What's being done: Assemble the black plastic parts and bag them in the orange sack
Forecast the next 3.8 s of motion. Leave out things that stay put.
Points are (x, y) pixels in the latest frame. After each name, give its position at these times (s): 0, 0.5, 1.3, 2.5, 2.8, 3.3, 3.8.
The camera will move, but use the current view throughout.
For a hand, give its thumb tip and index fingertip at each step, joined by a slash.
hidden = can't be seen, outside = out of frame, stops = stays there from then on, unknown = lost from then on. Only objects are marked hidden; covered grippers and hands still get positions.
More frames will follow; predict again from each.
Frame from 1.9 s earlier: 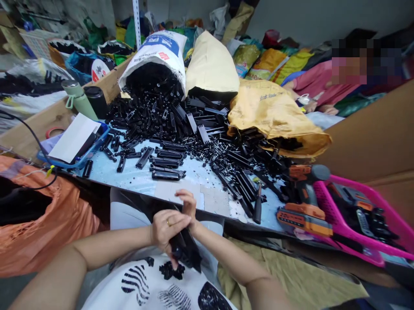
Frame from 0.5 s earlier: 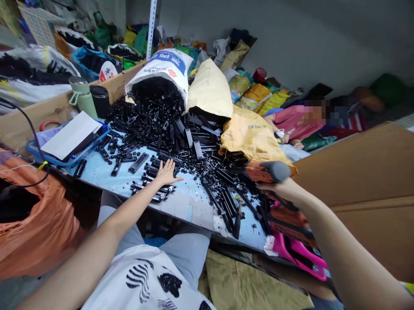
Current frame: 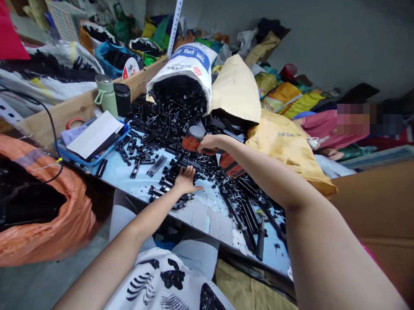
orange and grey cordless drill: (210, 148) (205, 152) (190, 164) (204, 183) (236, 166) (234, 166) (228, 173)
left hand: (203, 187)/(195, 169) (203, 187)/(195, 169) (196, 204)/(187, 181) (191, 198)/(183, 179) (190, 174)/(190, 163) (188, 172)/(189, 164) (188, 177)/(188, 168)
right hand: (199, 152)/(201, 151) (196, 158)/(198, 157) (186, 170)/(187, 169) (199, 185)/(200, 182) (222, 167)/(223, 165) (220, 171)/(221, 169) (217, 180)/(219, 177)

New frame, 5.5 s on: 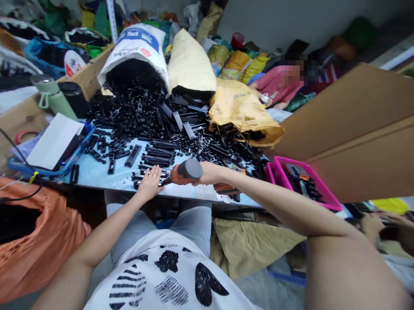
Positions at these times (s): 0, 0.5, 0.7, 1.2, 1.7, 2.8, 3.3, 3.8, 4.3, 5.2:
orange and grey cordless drill: (202, 177) (233, 177) (245, 178) (270, 178) stops
small hammer with dark handle: (240, 186) (240, 186) (240, 186) (240, 186) (240, 186) (240, 186) (240, 186) (240, 182) (228, 170) (233, 174)
black hinged plastic assembly: (148, 186) (152, 183) (154, 182) (163, 180) (174, 184) (200, 207) (184, 184) (177, 184) stops
left hand: (164, 185)/(162, 169) (166, 183)/(166, 180) (165, 183)/(164, 179) (157, 182)/(153, 182) (167, 187)/(164, 184) (188, 211)/(189, 202) (167, 187)/(163, 183) (174, 192)/(176, 181) (174, 193)/(173, 181) (172, 182)/(166, 180)

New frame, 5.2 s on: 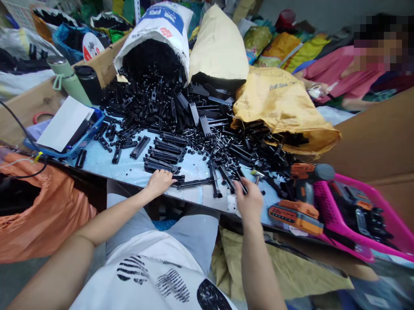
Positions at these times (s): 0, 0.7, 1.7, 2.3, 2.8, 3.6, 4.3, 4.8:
black hinged plastic assembly: (178, 182) (177, 172) (172, 177) (169, 179) (170, 178) (170, 187) (174, 212) (189, 241)
left hand: (175, 180)/(168, 177) (174, 189)/(172, 171) (168, 195)/(167, 176) (170, 195)/(169, 179) (172, 191)/(172, 179) (168, 184)/(172, 190) (160, 209)/(147, 207) (181, 234)/(185, 218)
right hand: (235, 180)/(239, 176) (178, 182)/(179, 183) (179, 180)/(174, 194) (171, 188)/(175, 187) (172, 186)/(175, 183) (192, 184)/(194, 179) (193, 231)/(202, 214) (179, 205)/(166, 189)

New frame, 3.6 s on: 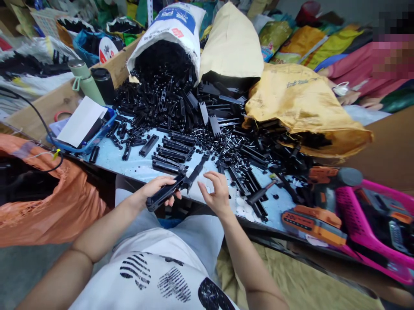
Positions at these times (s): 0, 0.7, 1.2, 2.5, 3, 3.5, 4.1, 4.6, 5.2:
black hinged plastic assembly: (177, 184) (180, 209) (195, 239) hidden hidden hidden hidden hidden hidden
bunch of black plastic assemblies: (173, 153) (173, 153) (173, 153) (162, 162) outside (1, 178) stops
black plastic channel piece: (149, 146) (149, 146) (149, 146) (149, 146) (149, 146) (149, 146) (149, 146) (165, 159) (186, 175)
small black plastic connector: hidden hidden hidden hidden hidden hidden (124, 157) (132, 153) (174, 167)
left hand: (176, 182)/(179, 188) (167, 205)/(154, 203) (187, 230)/(192, 216) (139, 144)/(143, 147) outside unknown
right hand: (200, 183)/(202, 178) (199, 230)/(209, 214) (186, 202)/(173, 187) (156, 150)/(155, 154) unknown

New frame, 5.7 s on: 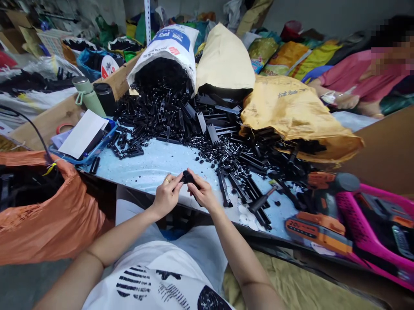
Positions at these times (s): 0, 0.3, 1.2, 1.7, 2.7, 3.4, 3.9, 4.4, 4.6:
black plastic channel piece: (190, 181) (192, 180) (182, 184) (177, 189) (184, 194) (176, 189) (173, 190) (175, 183) (176, 182)
long black plastic arm: (224, 189) (224, 189) (224, 189) (224, 189) (225, 184) (206, 204) (199, 202) (202, 188) (206, 185)
left hand: (180, 184)/(184, 174) (184, 182)/(189, 172) (176, 174)/(177, 170) (170, 187)/(169, 179) (184, 196)/(189, 189) (197, 199)/(195, 191) (195, 206)/(193, 188) (196, 176)/(195, 174) (182, 185)/(181, 175)
right hand: (189, 185)/(187, 170) (189, 186)/(188, 169) (183, 182)/(184, 170) (182, 198)/(181, 188) (227, 186)/(230, 179) (201, 209)/(204, 206) (200, 203)/(204, 203) (202, 190)/(205, 191) (206, 185)/(207, 189)

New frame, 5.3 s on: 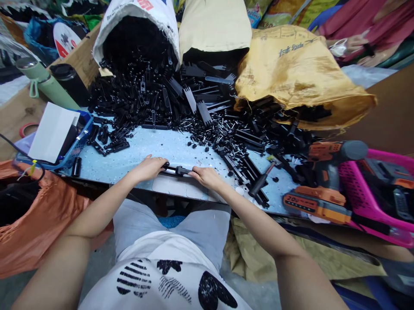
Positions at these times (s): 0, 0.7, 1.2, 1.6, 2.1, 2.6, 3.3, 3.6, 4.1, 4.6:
small hammer with dark handle: (261, 178) (264, 174) (285, 164) (261, 177) (234, 169) (278, 190) stops
black plastic channel piece: (160, 169) (165, 169) (164, 168) (165, 169) (165, 168) (161, 178) (162, 179) (164, 178) stops
long black plastic arm: (190, 172) (197, 175) (196, 175) (196, 175) (196, 176) (194, 179) (193, 184) (192, 182) (195, 181) (197, 180)
left hand: (163, 168)/(168, 165) (214, 203)/(210, 177) (212, 205)/(209, 176) (208, 203)/(209, 176) (213, 207)/(209, 177) (176, 189)/(173, 171) (182, 188)/(178, 174) (183, 186)/(179, 172) (186, 186)/(182, 172) (189, 186)/(185, 171)
right hand: (189, 173)/(194, 175) (240, 166)/(249, 165) (271, 176)/(270, 176) (232, 190)/(224, 197) (240, 184)/(235, 193) (225, 181)/(232, 171) (193, 186)/(197, 183) (193, 187)/(197, 182) (195, 185)/(201, 180) (198, 186)/(203, 181)

